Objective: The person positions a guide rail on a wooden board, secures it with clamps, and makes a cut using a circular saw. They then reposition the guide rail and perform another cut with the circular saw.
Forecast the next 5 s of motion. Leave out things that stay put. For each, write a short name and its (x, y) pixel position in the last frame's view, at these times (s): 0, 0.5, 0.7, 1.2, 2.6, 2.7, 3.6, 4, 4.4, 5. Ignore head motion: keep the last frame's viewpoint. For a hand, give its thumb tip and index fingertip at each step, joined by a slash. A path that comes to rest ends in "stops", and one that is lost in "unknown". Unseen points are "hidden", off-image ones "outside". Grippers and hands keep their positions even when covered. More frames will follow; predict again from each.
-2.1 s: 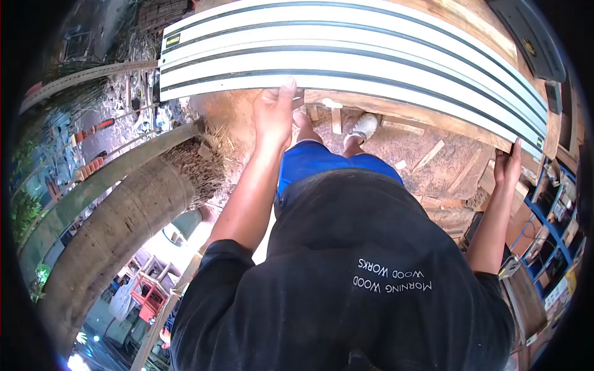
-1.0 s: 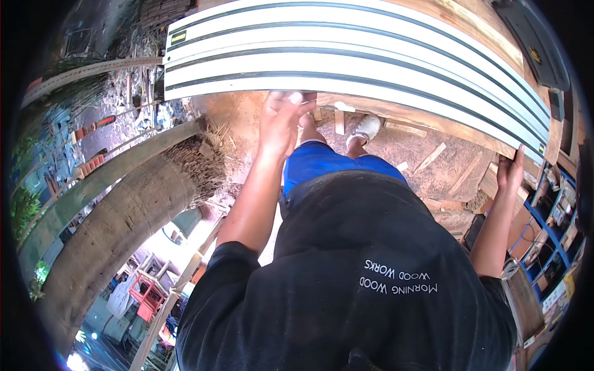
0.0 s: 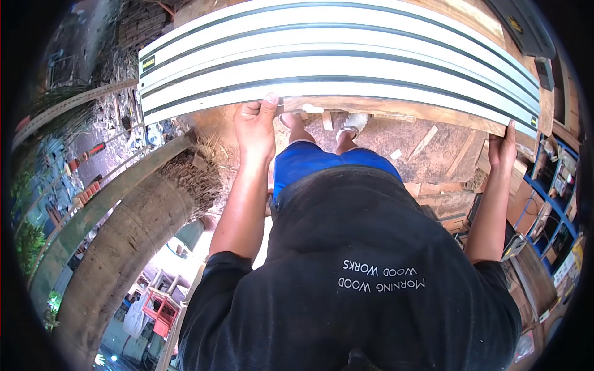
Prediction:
silver guide rail with black stripes: (340, 49) (369, 44) (407, 51) (450, 65) (448, 63) (440, 58) (375, 49) (359, 47) (424, 59) (435, 59)
left hand: (271, 96)/(275, 94) (267, 96)/(273, 95) (271, 94)/(277, 97) (269, 92)/(274, 98) (267, 94)/(275, 97) (259, 96)/(264, 95) (265, 97)/(271, 99) (270, 96)/(274, 101) (257, 94)/(267, 87) (257, 93)/(267, 87)
right hand: (513, 122)/(506, 113) (512, 121)/(506, 113) (510, 122)/(503, 118) (516, 126)/(506, 126) (510, 125)/(500, 123) (509, 124)/(500, 125) (513, 125)/(504, 116) (513, 126)/(507, 115) (511, 127)/(503, 120) (513, 127)/(502, 122)

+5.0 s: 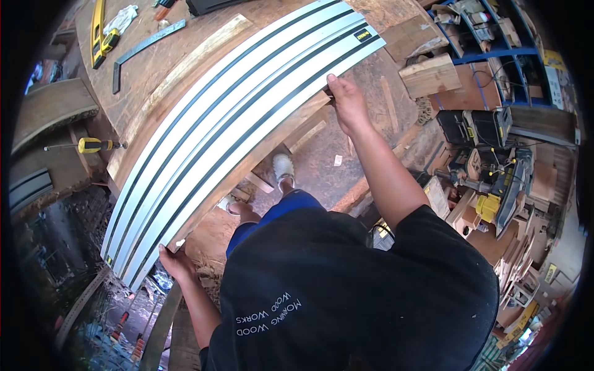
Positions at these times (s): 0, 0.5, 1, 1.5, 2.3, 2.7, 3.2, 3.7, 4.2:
silver guide rail with black stripes: (206, 133) (212, 125) (223, 115) (217, 122) (219, 122) (214, 126) (213, 129) (217, 127) (222, 124)
right hand: (330, 76)/(320, 85) (341, 75)/(327, 80) (351, 70)/(332, 77) (330, 73)/(324, 84) (330, 75)/(324, 89) (315, 93)/(315, 83) (327, 81)/(325, 86) (330, 78)/(328, 86) (330, 77)/(327, 88)

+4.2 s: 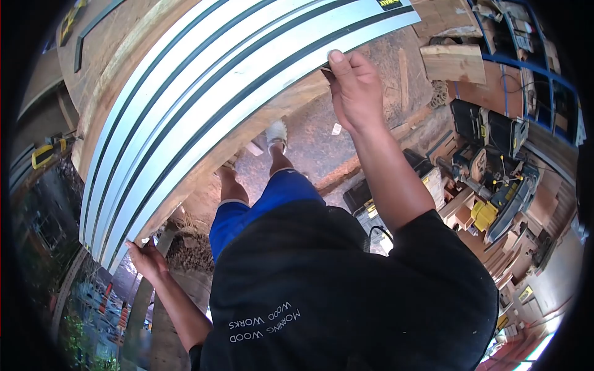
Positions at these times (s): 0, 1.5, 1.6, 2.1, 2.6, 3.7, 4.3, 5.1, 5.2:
silver guide rail with black stripes: (182, 107) (178, 107) (179, 107) (175, 107) (128, 173) (124, 180) (127, 173) (133, 165) (131, 168)
left hand: (125, 243)/(132, 231) (124, 243)/(134, 235) (125, 243)/(134, 235) (126, 242)/(132, 233) (128, 237)/(133, 231) (127, 239)/(129, 229) (128, 236)/(132, 228) (133, 229)/(135, 221) (131, 231)/(132, 221)
right hand: (337, 51)/(330, 66) (328, 56)/(325, 72) (327, 55)/(324, 72) (326, 53)/(323, 65) (345, 46)/(334, 47) (344, 44)/(336, 43) (343, 44)/(334, 40) stops

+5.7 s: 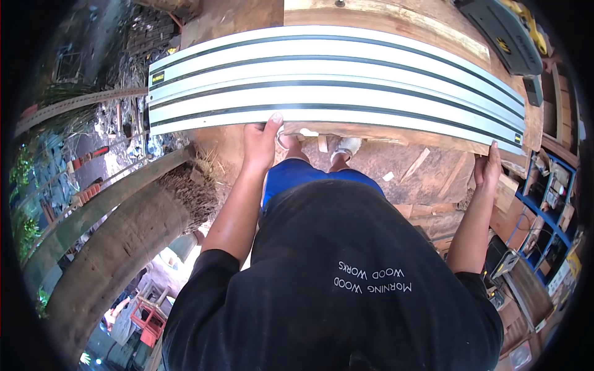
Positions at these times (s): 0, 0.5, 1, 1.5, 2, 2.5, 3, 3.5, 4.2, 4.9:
silver guide rail with black stripes: (336, 74) (337, 74) (337, 74) (337, 74) (336, 74) (340, 74) (402, 82) (398, 73) (398, 78) (396, 80)
left hand: (277, 114)/(281, 111) (278, 115)/(278, 124) (277, 116)/(277, 124) (278, 117)/(280, 123) (277, 116)/(281, 121) (277, 118)/(278, 120) (270, 114)/(278, 113) (266, 115)/(273, 117) (267, 116)/(269, 115) (266, 117)/(270, 120)

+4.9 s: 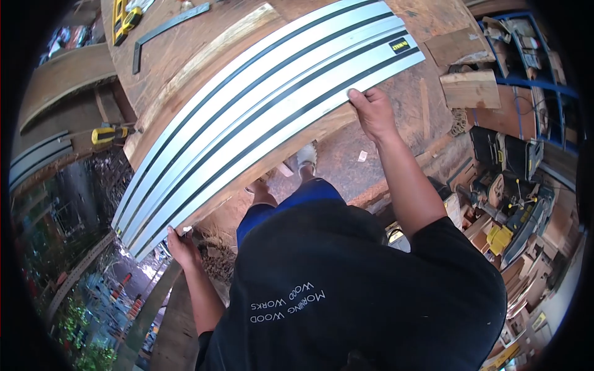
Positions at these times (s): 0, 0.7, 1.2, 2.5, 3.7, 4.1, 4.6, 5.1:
silver guide rail with black stripes: (230, 122) (198, 144) (200, 153) (203, 155) (186, 174) stops
left hand: (167, 229)/(174, 225) (170, 225)/(175, 219) (172, 220)/(179, 207) (192, 193)/(210, 170) (196, 178)/(209, 167) (188, 182)/(201, 175) (117, 206)/(118, 200) (132, 198)/(134, 189)
right hand: (351, 90)/(345, 93) (350, 86)/(348, 76) (350, 89)/(355, 89) (349, 93)/(358, 92) (272, 292)/(277, 291) (247, 309)/(250, 309) (218, 298)/(227, 298) (223, 280)/(228, 280)

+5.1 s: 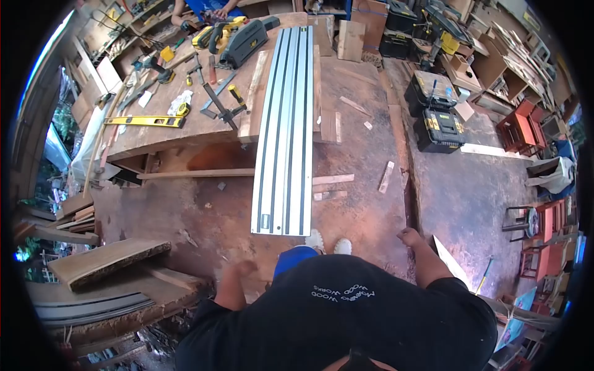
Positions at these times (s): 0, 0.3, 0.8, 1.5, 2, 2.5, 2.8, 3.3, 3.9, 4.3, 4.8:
left hand: (255, 263)/(252, 258) (249, 261)/(246, 258) (225, 229)/(224, 226) (209, 239)/(209, 235) (196, 209)/(198, 206) (58, 208)/(64, 214) (51, 215)/(59, 226) (186, 192)/(191, 183) (229, 87)/(234, 80) (272, 87)/(284, 73) (272, 87)/(282, 76)
right hand: (397, 234)/(400, 235) (376, 235)/(382, 235) (358, 257)/(366, 259) (352, 265)/(357, 266) (316, 276)/(324, 278) (338, 250)/(342, 255) (324, 222)/(330, 221) (257, 175)/(263, 166) (271, 102)/(283, 91) stops

